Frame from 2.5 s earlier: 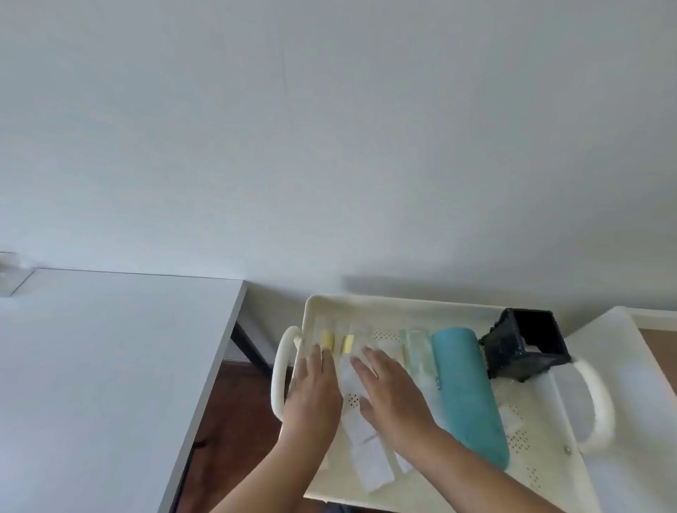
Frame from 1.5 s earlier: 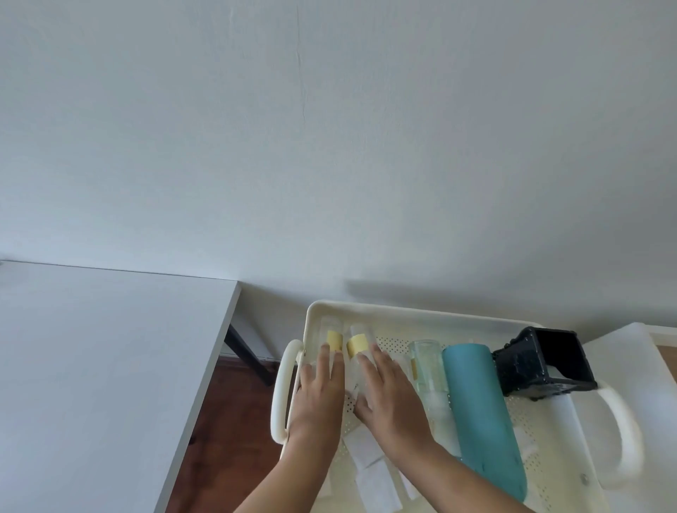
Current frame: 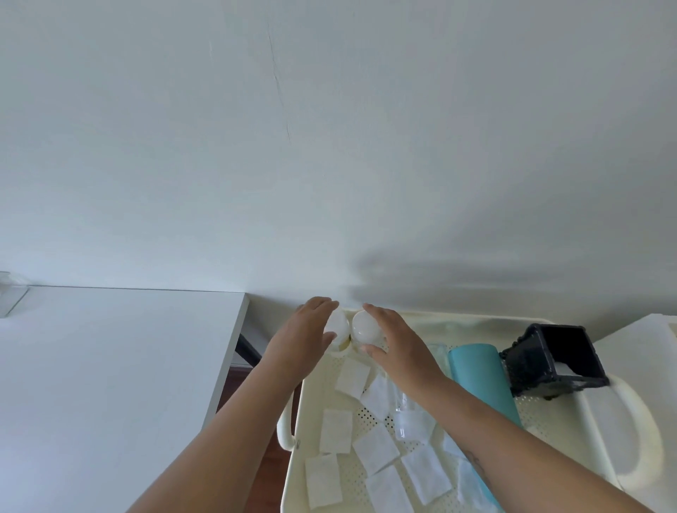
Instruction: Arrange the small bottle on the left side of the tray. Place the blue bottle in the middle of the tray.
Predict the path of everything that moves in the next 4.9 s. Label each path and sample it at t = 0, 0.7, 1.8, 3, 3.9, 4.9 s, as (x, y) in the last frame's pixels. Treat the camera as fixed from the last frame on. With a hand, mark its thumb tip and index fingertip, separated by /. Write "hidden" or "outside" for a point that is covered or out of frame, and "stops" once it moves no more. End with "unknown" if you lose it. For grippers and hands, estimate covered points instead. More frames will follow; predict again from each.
small clear bottle with white cap: (407, 407) (411, 395) (407, 398) (415, 355) (403, 335) (405, 334)
small greenish bottle with white cap: (439, 360) (437, 377) (439, 373) (445, 355) (435, 336) (440, 337)
left hand: (334, 329)/(337, 298) (416, 423)/(401, 390) (426, 434)/(391, 400) (412, 361)/(417, 323) (401, 339)/(408, 304) (433, 358)/(446, 317)
right hand: (363, 344)/(364, 305) (440, 417)/(438, 391) (433, 432)/(429, 409) (445, 365)/(447, 328) (435, 346)/(436, 311) (478, 448)/(501, 413)

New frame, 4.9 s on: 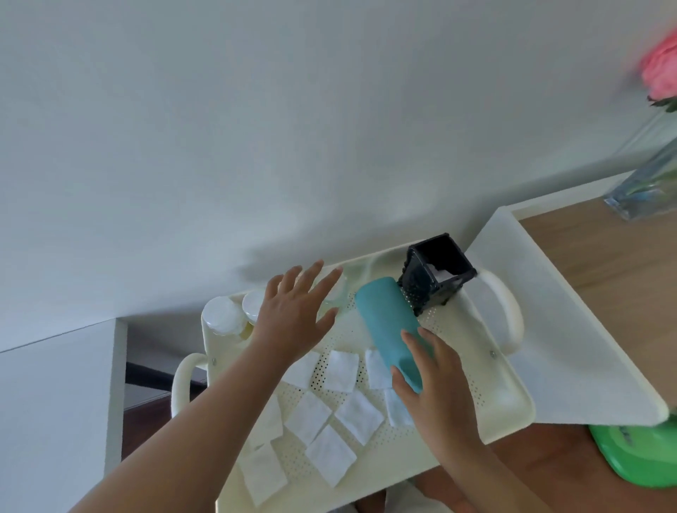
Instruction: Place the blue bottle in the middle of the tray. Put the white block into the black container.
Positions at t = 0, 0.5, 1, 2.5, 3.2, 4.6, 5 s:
large blue bottle with gold cap: (394, 330) (402, 342) (407, 344) (382, 268) (378, 260) stops
white square cotton pad: (341, 371) (341, 371) (341, 371) (341, 371) (341, 371) (338, 367) (379, 328)
white square cotton pad: (301, 369) (301, 369) (301, 369) (301, 369) (301, 369) (306, 361) (331, 350)
left hand: (334, 310)/(335, 267) (374, 355)/(399, 318) (388, 372)/(414, 323) (384, 279)/(360, 237) (363, 283)/(340, 249) (294, 351)/(287, 348) (322, 342)/(315, 334)
right hand: (394, 374)/(404, 335) (394, 398)/(426, 342) (405, 409)/(430, 347) (393, 253)/(384, 220) (412, 253)/(414, 226) (348, 360)/(354, 359) (389, 320)/(388, 319)

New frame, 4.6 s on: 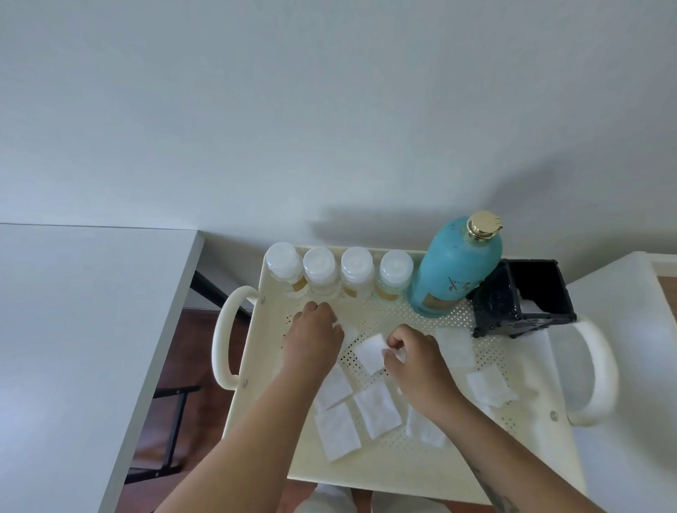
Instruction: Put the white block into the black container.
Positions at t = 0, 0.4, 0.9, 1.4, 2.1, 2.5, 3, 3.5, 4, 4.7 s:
white square cotton pad: (373, 353) (437, 338) (553, 295) (543, 294) (537, 301) hidden hidden hidden hidden hidden
white square cotton pad: (345, 334) (374, 336) (465, 315) (466, 318) (465, 317) (496, 315) (550, 287) (536, 284) (523, 296) hidden
left hand: (336, 320)/(331, 315) (368, 324)/(364, 313) (454, 299)/(451, 296) (452, 302)/(452, 300) (452, 299)/(452, 296) (483, 299)/(482, 297) (491, 306)/(488, 303) (340, 329)/(336, 316) (315, 321)/(297, 308) (324, 307)/(318, 312)
right hand: (386, 351)/(393, 353) (449, 332)/(448, 330) (542, 267)/(533, 272) (546, 285)/(540, 279) (516, 320)/(515, 317) (538, 302)/(546, 312) (560, 285)/(569, 304) (540, 300)/(542, 297) (520, 306)/(526, 313) (508, 304)/(510, 311)

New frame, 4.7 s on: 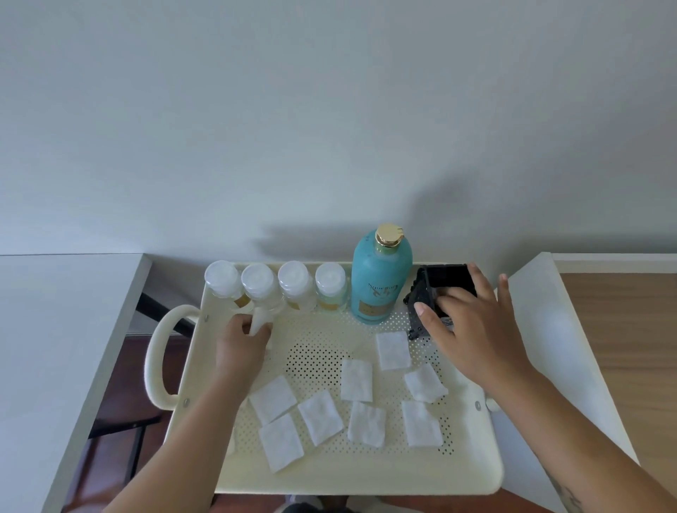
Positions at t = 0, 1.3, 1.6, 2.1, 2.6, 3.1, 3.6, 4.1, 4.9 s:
white square cotton pad: (261, 320) (448, 288) (448, 289) (442, 289) (443, 291) (443, 291) hidden hidden hidden
white square cotton pad: (238, 387) (238, 387) (238, 387) (236, 381) (251, 373) (337, 344) (440, 313) (452, 290) (443, 297)
white square cotton pad: (272, 399) (272, 399) (272, 399) (272, 399) (272, 399) (272, 399) (272, 399) (272, 399) (294, 388)
left hand: (268, 321)/(262, 326) (268, 351)/(265, 345) (247, 376)/(227, 354) (245, 379)/(229, 361) (246, 362)/(245, 365) (314, 327)/(320, 324) (367, 322)/(370, 313) (283, 376)/(271, 356) (279, 376)/(276, 377)
right hand: (422, 305)/(432, 312) (459, 276)/(463, 273) (451, 286)/(453, 290) (430, 306)/(445, 316) (427, 305)/(443, 322) (411, 321)/(412, 309) (444, 304)/(446, 307) (458, 291)/(461, 279) (434, 308)/(447, 315)

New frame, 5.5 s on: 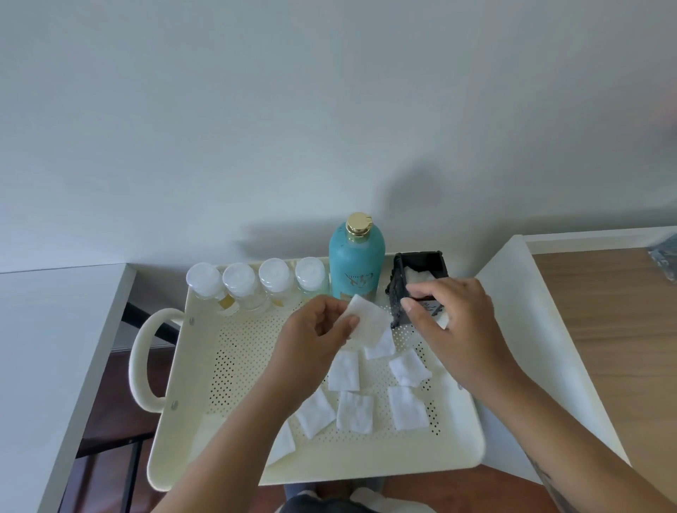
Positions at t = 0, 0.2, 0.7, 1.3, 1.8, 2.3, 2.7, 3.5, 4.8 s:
white square cotton pad: (365, 320) (392, 320) (421, 276) (416, 267) (418, 274) (418, 279) (423, 279) hidden hidden
white square cotton pad: (344, 370) (344, 370) (344, 370) (344, 370) (344, 370) (344, 370) (366, 345) (419, 272) (418, 280)
white square cotton pad: (213, 435) (213, 435) (213, 435) (213, 435) (213, 435) (213, 435) (213, 435) hidden (273, 421)
left hand: (354, 318)/(355, 318) (381, 313)/(381, 314) (343, 332)/(338, 326) (338, 371)/(329, 348) (343, 367)/(333, 342) (337, 363)/(331, 359) (359, 345)/(351, 339) (267, 368)/(263, 366) (260, 389)/(252, 391)
right hand: (406, 301)/(408, 292) (398, 316)/(397, 302) (434, 272)/(434, 275) (425, 280)/(422, 281) (405, 285)/(423, 293) (411, 295)/(425, 299) (404, 317)/(406, 311) (432, 261)/(433, 257) (428, 289)/(427, 290)

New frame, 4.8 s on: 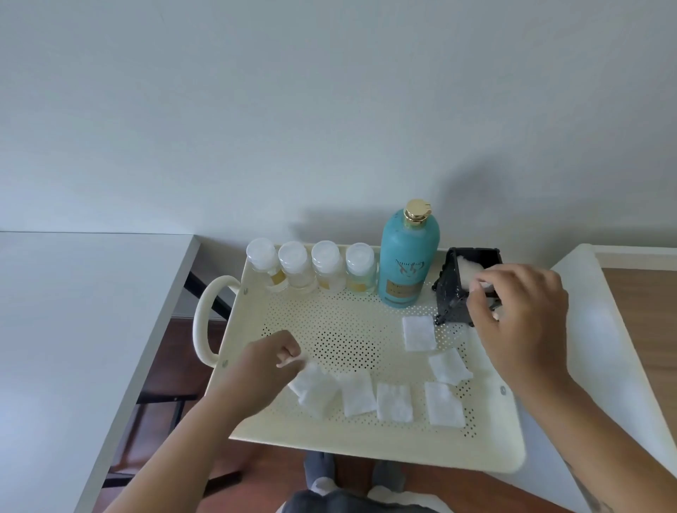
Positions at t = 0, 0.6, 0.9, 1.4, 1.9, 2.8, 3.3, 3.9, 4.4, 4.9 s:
white square cotton pad: (314, 389) (424, 319) (483, 265) (480, 268) (473, 274) (485, 270) hidden hidden hidden hidden
white square cotton pad: (299, 381) (299, 381) (299, 381) (333, 362) (334, 354) (467, 294) (484, 263) (478, 269) stops
white square cotton pad: (357, 393) (357, 393) (357, 393) (357, 393) (357, 393) (357, 393) (357, 393) (360, 384) (400, 335) (454, 311)
left hand: (303, 360)/(296, 360) (410, 320)/(403, 311) (336, 355)/(330, 339) (320, 372)/(314, 359) (316, 357)/(311, 359) (417, 320)/(409, 312) (356, 378)/(354, 358) (349, 374)/(350, 370) (385, 336)/(381, 333) (429, 319)/(425, 308)
right hand: (482, 283)/(480, 285) (434, 316)/(436, 319) (501, 259)/(495, 262) (491, 269)/(500, 260) (458, 290)/(468, 295) (463, 297)/(461, 302) (490, 257)/(499, 253) (467, 293)/(476, 292) (470, 286)/(467, 284) (452, 310)/(450, 315)

